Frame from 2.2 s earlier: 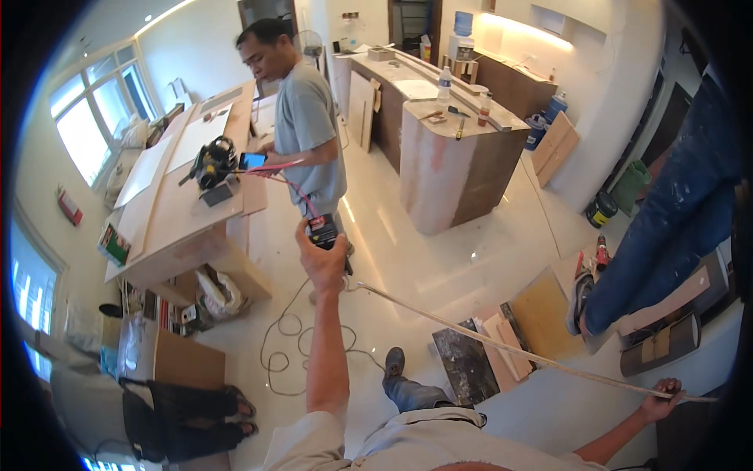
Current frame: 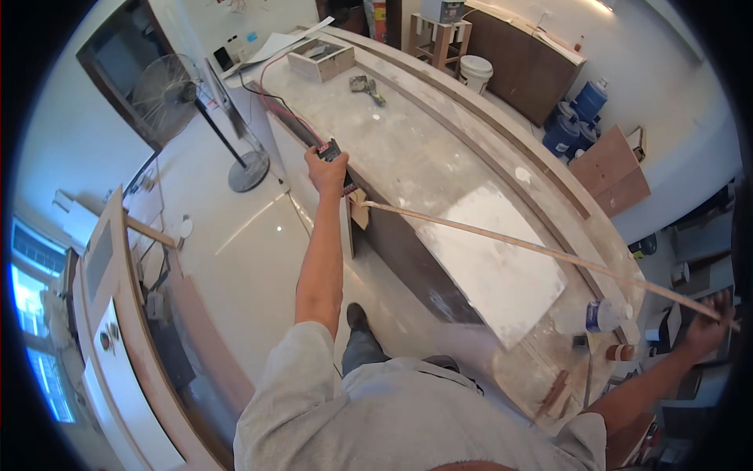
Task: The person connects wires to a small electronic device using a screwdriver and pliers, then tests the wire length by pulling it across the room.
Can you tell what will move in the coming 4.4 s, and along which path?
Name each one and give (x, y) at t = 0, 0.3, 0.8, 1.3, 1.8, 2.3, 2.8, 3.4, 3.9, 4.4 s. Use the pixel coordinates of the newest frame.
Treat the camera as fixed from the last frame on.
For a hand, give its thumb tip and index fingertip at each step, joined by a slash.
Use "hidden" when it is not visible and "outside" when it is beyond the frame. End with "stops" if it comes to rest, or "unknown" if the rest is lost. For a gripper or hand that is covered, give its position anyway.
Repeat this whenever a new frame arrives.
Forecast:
black LED power supply with red wires: (331, 154) (341, 124) (317, 110) (318, 105) (325, 104) stops
long thin LED strip: (553, 253) (556, 228) (532, 205) (474, 227) (419, 153) (375, 125) stops
left hand: (343, 150)/(314, 143) (330, 118)/(312, 112) (326, 101)/(306, 98) (328, 102)/(319, 105) (327, 100)/(310, 107) (241, 229)/(233, 241) (236, 207)/(232, 217) (218, 203)/(218, 212) (236, 212)/(233, 214) (233, 206)/(230, 206)
right hand: (721, 304)/(720, 290) (675, 236)/(671, 227) (603, 221)/(594, 223) (556, 265)/(558, 269) (455, 165)/(454, 171) (305, 196)/(310, 201) (267, 194)/(273, 198) (276, 187)/(281, 189) (283, 186)/(287, 188) (284, 181)/(290, 180)

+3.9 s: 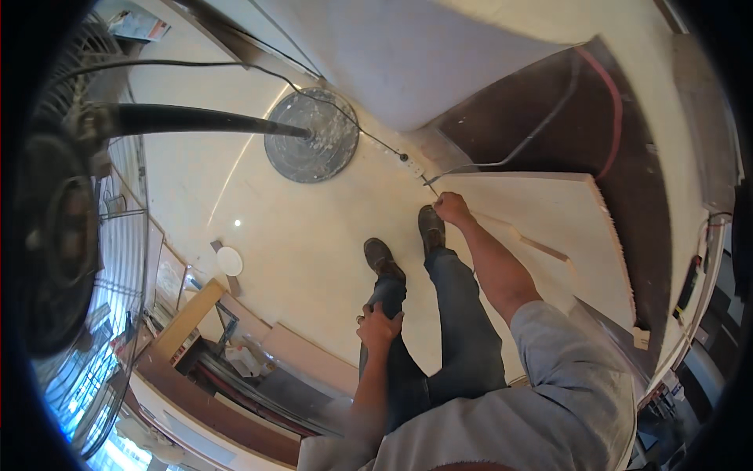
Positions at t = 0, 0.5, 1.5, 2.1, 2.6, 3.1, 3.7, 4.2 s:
white power strip with gray cord: (413, 166) (399, 153) (423, 289) (362, 307) (597, 371) hidden hidden hidden
black fan plug with cord: (404, 157) (404, 157) (429, 283) (511, 280) (576, 352) hidden hidden hidden
left hand: (400, 312)/(377, 302) (389, 305)/(368, 295) (372, 258)/(411, 242) (299, 282)/(343, 254) (603, 300)/(623, 344) unknown
right hand: (432, 201)/(437, 202) (392, 159)/(399, 151) (423, 266)/(440, 258) (469, 226)/(474, 222) (538, 381)/(543, 351) (602, 380)/(596, 378) (618, 382)/(605, 381) (626, 398)/(625, 392)

